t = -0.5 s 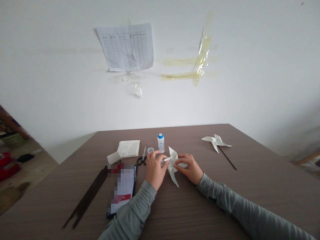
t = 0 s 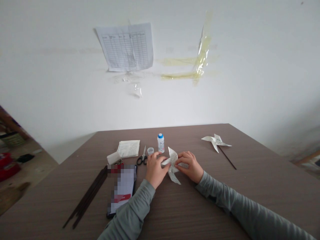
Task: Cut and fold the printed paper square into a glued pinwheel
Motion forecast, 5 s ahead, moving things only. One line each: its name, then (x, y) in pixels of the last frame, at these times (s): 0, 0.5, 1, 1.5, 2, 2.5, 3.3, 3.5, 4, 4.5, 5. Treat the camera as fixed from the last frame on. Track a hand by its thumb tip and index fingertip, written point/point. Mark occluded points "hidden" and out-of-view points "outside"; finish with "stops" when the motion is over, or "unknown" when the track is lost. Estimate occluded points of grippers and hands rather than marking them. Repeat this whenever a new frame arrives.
left hand: (165, 164)/(167, 160) (163, 161)/(165, 161) (167, 162)/(169, 162) (168, 162)/(170, 163) (168, 165)/(170, 165) (169, 169)/(171, 168) stops
right hand: (173, 164)/(174, 166) (173, 165)/(173, 166) (173, 163)/(174, 165) (173, 163)/(175, 163) (174, 166)/(172, 159) (174, 167)/(173, 161) (174, 168)/(172, 168) (173, 168)/(172, 169) (173, 168)/(173, 168) (173, 168)/(174, 168) (174, 169)/(172, 159)

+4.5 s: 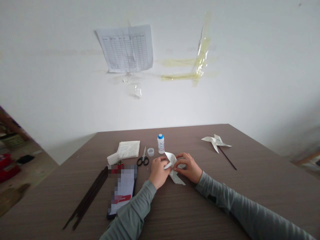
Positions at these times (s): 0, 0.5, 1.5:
right hand: (174, 168)/(174, 169) (174, 169)/(172, 159) (172, 169)/(173, 167)

